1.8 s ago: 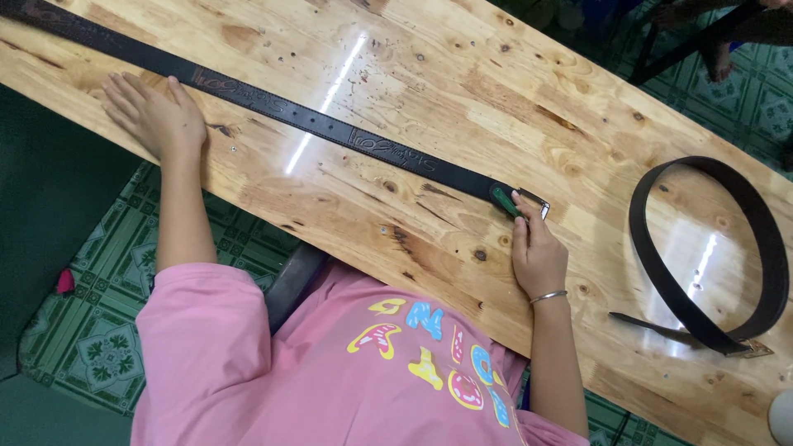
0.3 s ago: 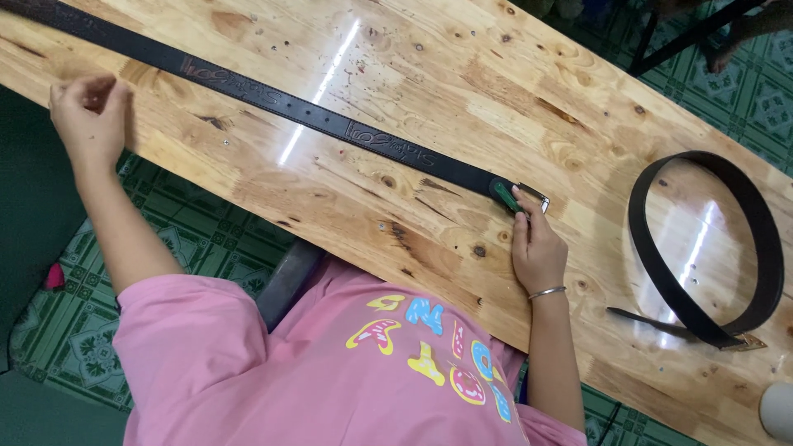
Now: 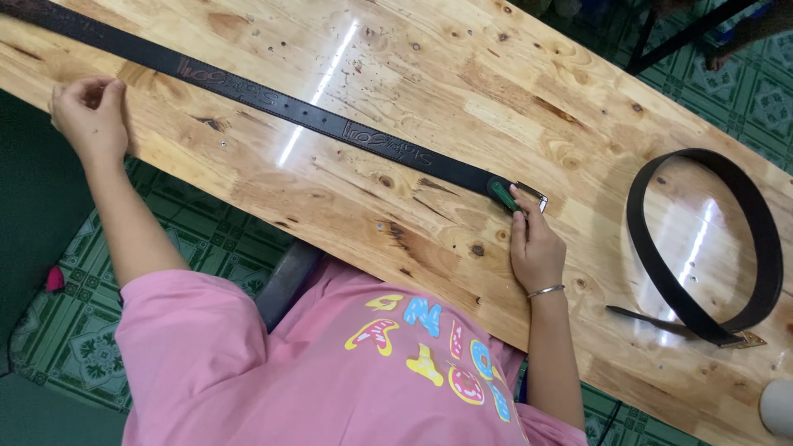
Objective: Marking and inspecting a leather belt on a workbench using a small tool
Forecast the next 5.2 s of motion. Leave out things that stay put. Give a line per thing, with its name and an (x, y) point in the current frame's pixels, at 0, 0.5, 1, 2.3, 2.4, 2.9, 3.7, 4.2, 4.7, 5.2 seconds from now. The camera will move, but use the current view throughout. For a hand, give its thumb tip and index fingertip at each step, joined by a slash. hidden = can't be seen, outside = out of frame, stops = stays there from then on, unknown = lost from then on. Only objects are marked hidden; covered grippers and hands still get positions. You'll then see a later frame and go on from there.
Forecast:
left hand: (117, 81)/(114, 83) (104, 60)/(108, 62) (114, 61)/(114, 68) outside outside (229, 37)/(231, 18) (251, 19)/(256, 19) (267, 14)/(263, 19) (256, 18)/(264, 21) (259, 22)/(265, 20)

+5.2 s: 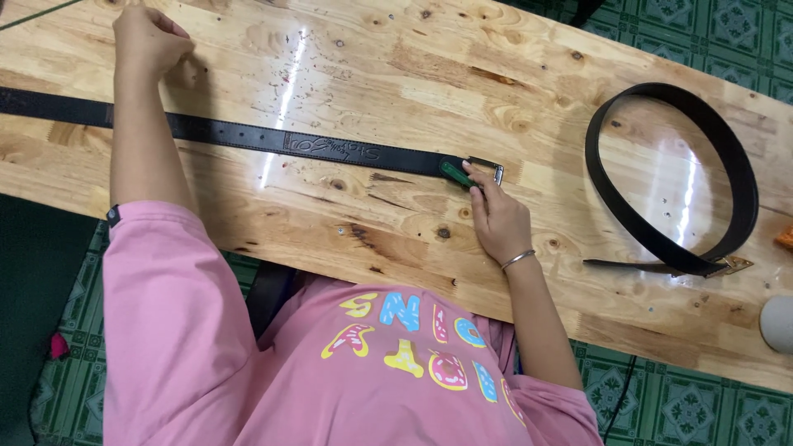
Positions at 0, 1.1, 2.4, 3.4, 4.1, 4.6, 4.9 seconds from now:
left hand: (182, 48)/(187, 45) (148, 33)/(152, 20) (141, 7)/(153, 0) outside (206, 37)/(195, 41) (181, 23)/(181, 25) (190, 32)/(187, 35)

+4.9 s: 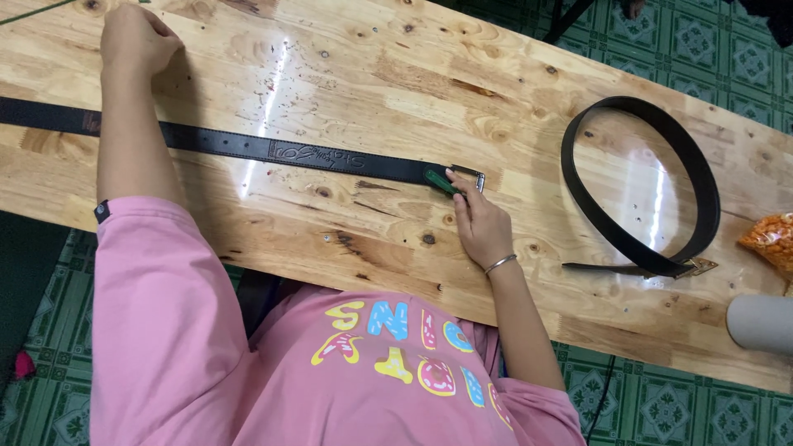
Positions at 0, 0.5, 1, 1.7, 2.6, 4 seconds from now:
left hand: (176, 43)/(173, 46) (121, 23)/(124, 28) (141, 46)/(128, 31) (120, 27)/(124, 16) (155, 36)/(118, 27) (139, 28)/(151, 20)

